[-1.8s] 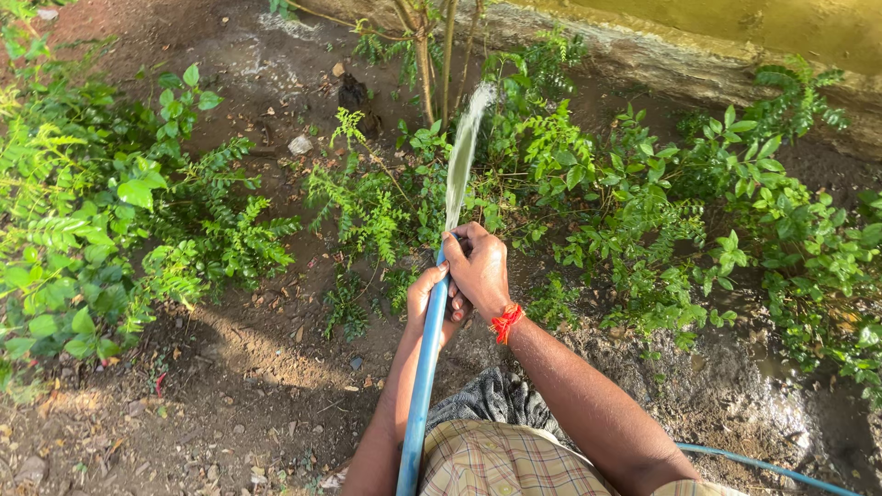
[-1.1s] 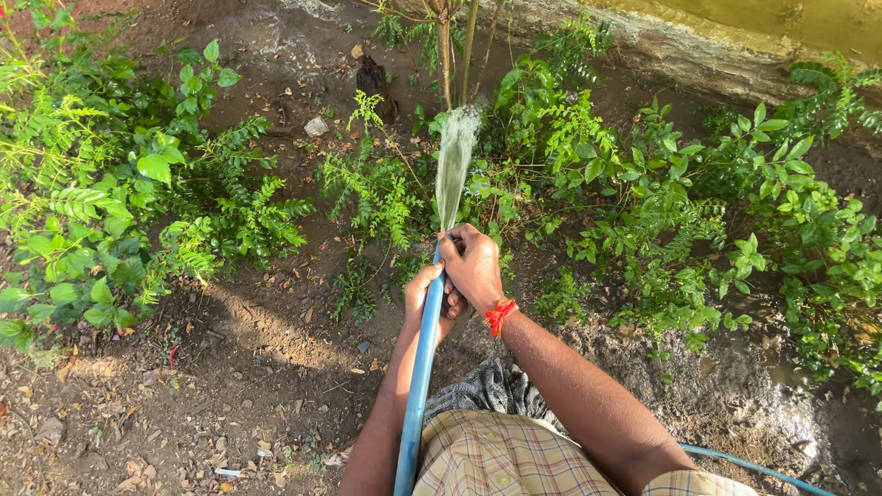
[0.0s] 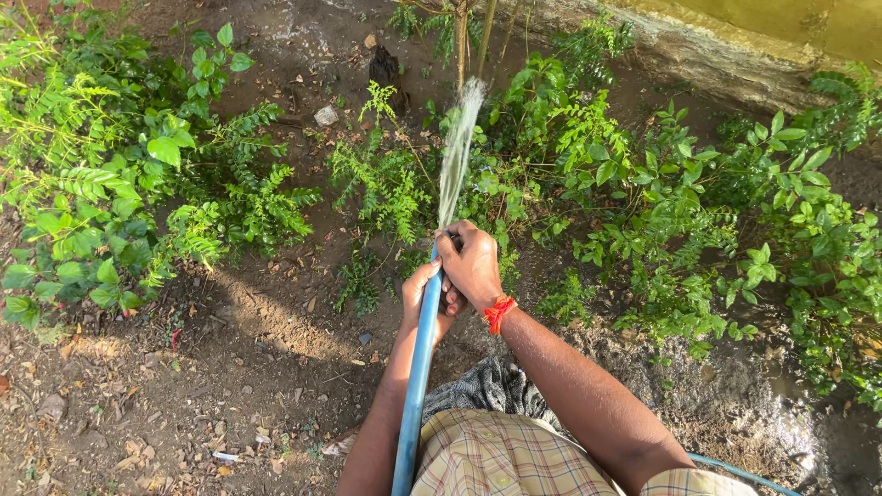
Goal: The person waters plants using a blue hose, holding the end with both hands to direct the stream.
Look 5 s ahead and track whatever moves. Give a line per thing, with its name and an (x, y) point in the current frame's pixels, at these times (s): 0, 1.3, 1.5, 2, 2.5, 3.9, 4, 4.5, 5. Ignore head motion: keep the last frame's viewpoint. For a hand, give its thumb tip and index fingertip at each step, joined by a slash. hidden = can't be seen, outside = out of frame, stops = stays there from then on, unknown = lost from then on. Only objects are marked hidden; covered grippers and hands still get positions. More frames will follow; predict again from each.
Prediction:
blue garden hose: (419, 369) (397, 376) (397, 376) (430, 379) (472, 403) (417, 398) (421, 397) (417, 413) (401, 430)
left hand: (432, 260)/(440, 282) (398, 268)/(408, 291) (398, 268)/(409, 287) (450, 275)/(456, 295) (481, 312)/(488, 333) (344, 302)/(368, 318) (348, 302)/(371, 316) (333, 324)/(359, 337) (312, 355)/(333, 362)
right hand: (441, 238)/(445, 234) (404, 244)/(409, 243) (402, 243)/(408, 242) (460, 253)/(463, 253) (483, 296)/(481, 298) (326, 286)/(324, 288) (331, 285)/(329, 287) (311, 307)/(311, 308) (290, 338)/(293, 340)

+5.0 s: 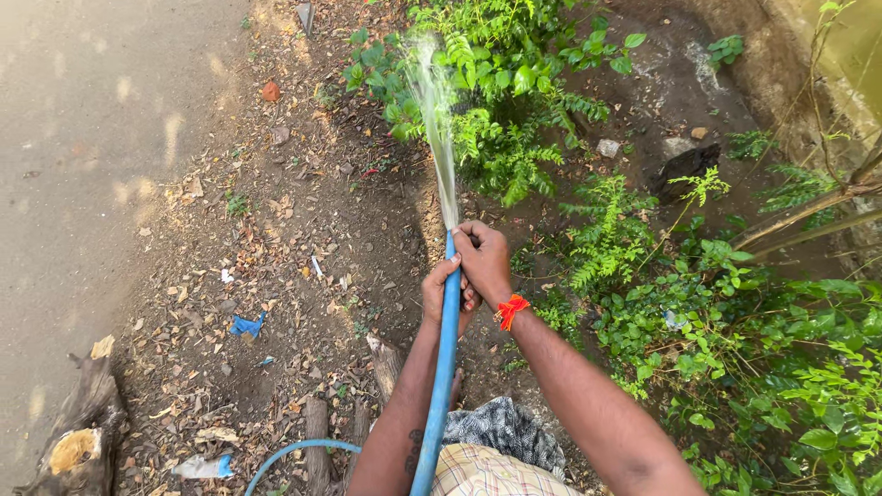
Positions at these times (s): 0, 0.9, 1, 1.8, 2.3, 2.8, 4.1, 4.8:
blue garden hose: (446, 361) (463, 369) (472, 372) (488, 362) (462, 363) (452, 368) (497, 387) (472, 400)
left hand: (452, 257)/(457, 275) (482, 282)/(485, 303) (500, 286)/(500, 310) (521, 245)/(521, 270) (485, 237)/(487, 263) (466, 242)/(471, 267) (536, 266)/(536, 292) (499, 295)/(501, 320)
right hand: (456, 232)/(453, 236) (489, 263)/(486, 264) (506, 266)/(504, 266) (530, 214)/(527, 216) (493, 206)/(487, 208) (469, 214)/(465, 218) (550, 243)/(545, 239) (508, 277)/(504, 278)

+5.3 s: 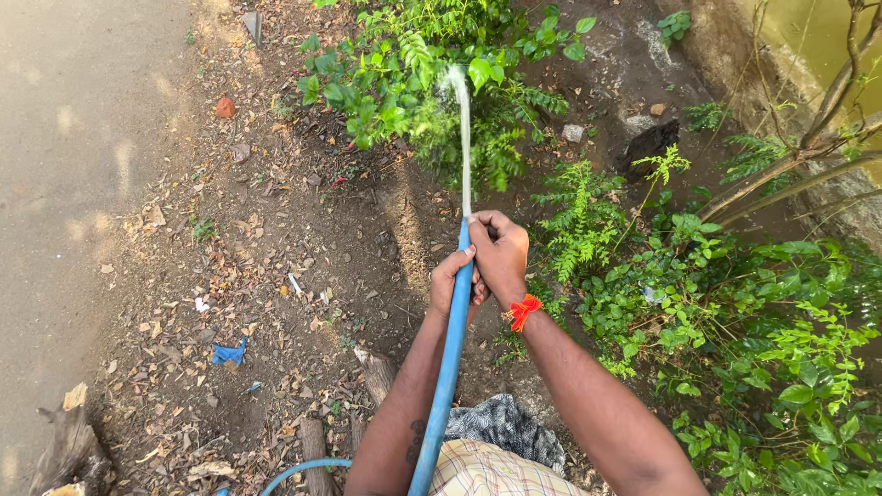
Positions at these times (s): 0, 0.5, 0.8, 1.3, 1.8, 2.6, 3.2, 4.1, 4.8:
blue garden hose: (452, 357) (453, 350) (469, 337) (466, 329) (452, 328) (422, 329) (431, 331) (459, 338) (460, 344)
left hand: (466, 248)/(471, 273) (469, 240)/(473, 268) (490, 212)/(493, 242) (479, 196)/(484, 224) (460, 193)/(465, 221) (410, 195)/(421, 220) (428, 200)/(437, 218) (475, 204)/(479, 232) (475, 212)/(479, 239)
right hand: (474, 219)/(471, 222) (476, 206)/(471, 206) (501, 180)/(495, 182) (487, 165)/(482, 168) (465, 160)/(460, 163) (411, 162)/(408, 163) (431, 168)/(428, 172) (483, 171)/(479, 175) (485, 183)/(481, 186)

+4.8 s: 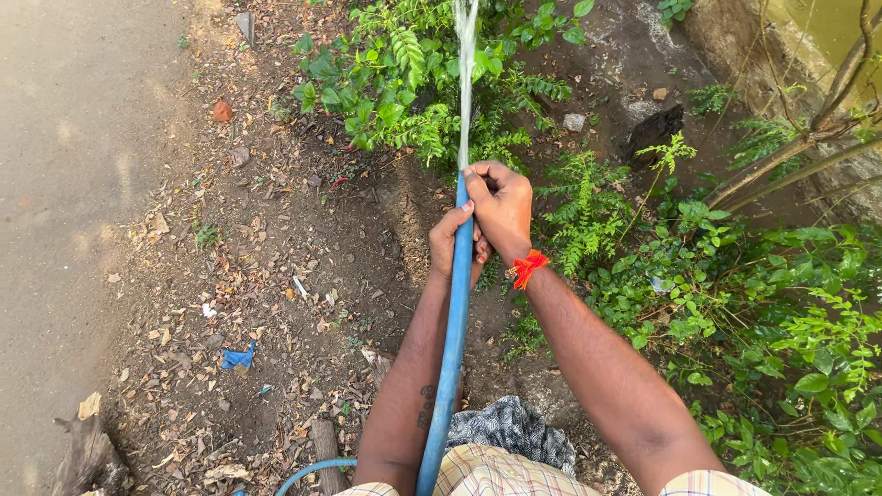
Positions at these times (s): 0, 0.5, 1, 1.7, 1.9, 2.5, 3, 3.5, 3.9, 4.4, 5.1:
blue garden hose: (456, 335) (456, 339) (452, 347) (467, 364) (461, 369) (455, 359) (470, 355) (460, 348) (459, 341) (465, 337) (444, 336)
left hand: (464, 203)/(470, 229) (465, 208)/(473, 234) (463, 228)/(468, 254) (487, 262)/(489, 286) (478, 267)/(481, 290) (466, 253)/(470, 278) (485, 249)/(489, 268) (465, 236)/(473, 262) (466, 223)/(475, 249) (475, 219)/(482, 247) (440, 219)/(450, 246)
right hand: (471, 172)/(468, 175) (472, 178)/(469, 181) (467, 201)/(465, 203) (494, 243)/(491, 244) (484, 248)/(484, 246) (471, 227)/(469, 226) (494, 217)/(490, 220) (473, 201)/(468, 202) (473, 188)/(470, 188) (482, 181)/(477, 182) (445, 184)/(442, 182)

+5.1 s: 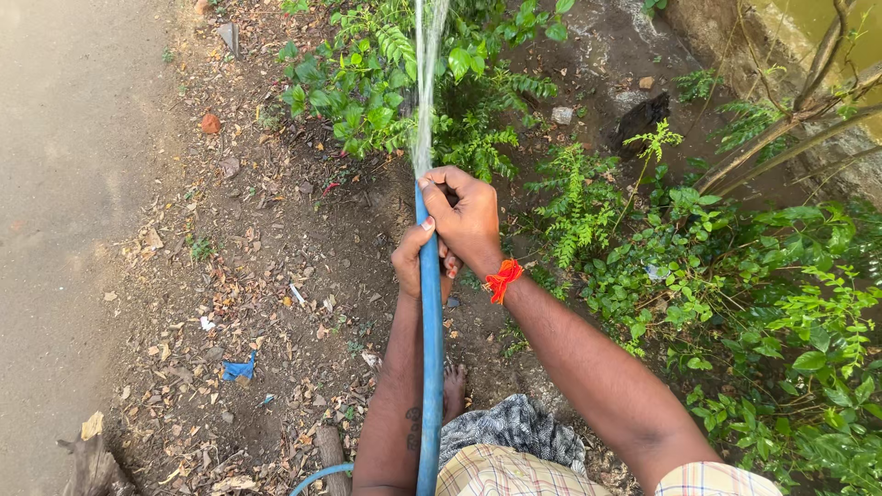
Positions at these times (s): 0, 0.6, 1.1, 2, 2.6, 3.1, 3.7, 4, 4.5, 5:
blue garden hose: (433, 338) (439, 336) (493, 345) (564, 379) (537, 394) (548, 391) (530, 380) (525, 378) (513, 372) (505, 370)
left hand: (424, 219)/(436, 246) (435, 217)/(446, 241) (526, 230)/(527, 252) (648, 295)/(636, 322) (586, 299)/(583, 323) (588, 282)/(587, 309) (559, 268)/(561, 294) (551, 266)/(554, 294) (536, 260)/(540, 288) (523, 256)/(527, 281)
right hand: (427, 184)/(424, 182) (444, 183)/(440, 184) (536, 203)/(537, 201) (672, 278)/(672, 279) (601, 284)/(598, 284) (603, 263)/(600, 261) (575, 246)/(570, 249) (566, 244)/(562, 244) (553, 235)/(549, 239) (541, 230)/(536, 231)

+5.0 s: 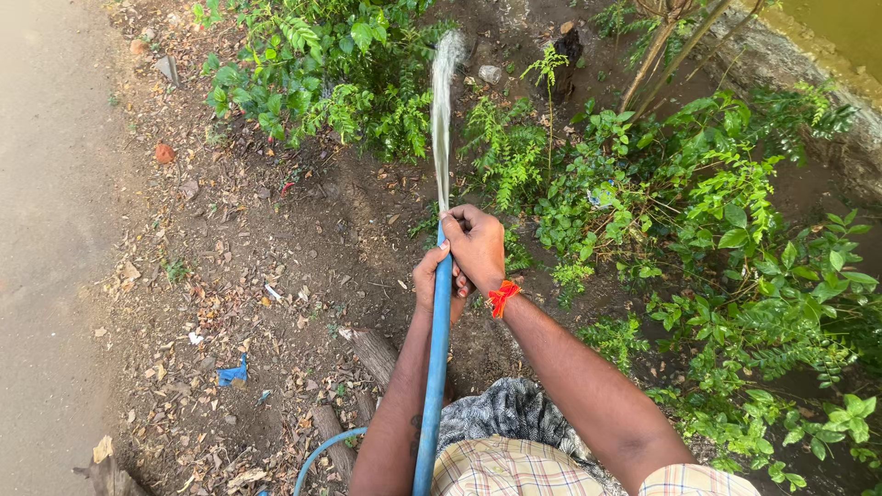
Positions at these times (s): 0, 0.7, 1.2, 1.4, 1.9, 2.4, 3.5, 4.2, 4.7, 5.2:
blue garden hose: (438, 358) (426, 356) (423, 355) (435, 355) (486, 349) (505, 344) (496, 336) (527, 343) (536, 335) (537, 325)
left hand: (441, 243)/(449, 267) (426, 238)/(435, 260) (422, 238)/(432, 258) (439, 238)/(448, 262) (521, 230)/(524, 255) (546, 226)/(547, 253) (530, 220)/(535, 243) (589, 233)/(584, 262) (609, 237)/(606, 262) (624, 244)/(614, 272)
right hand: (447, 215)/(446, 217) (428, 209)/(429, 212) (424, 208)/(426, 210) (444, 211)/(444, 213) (534, 204)/(534, 205) (562, 197)/(563, 200) (548, 190)/(548, 191) (610, 206)/(609, 208) (637, 210)/(639, 212) (655, 219)/(654, 221)

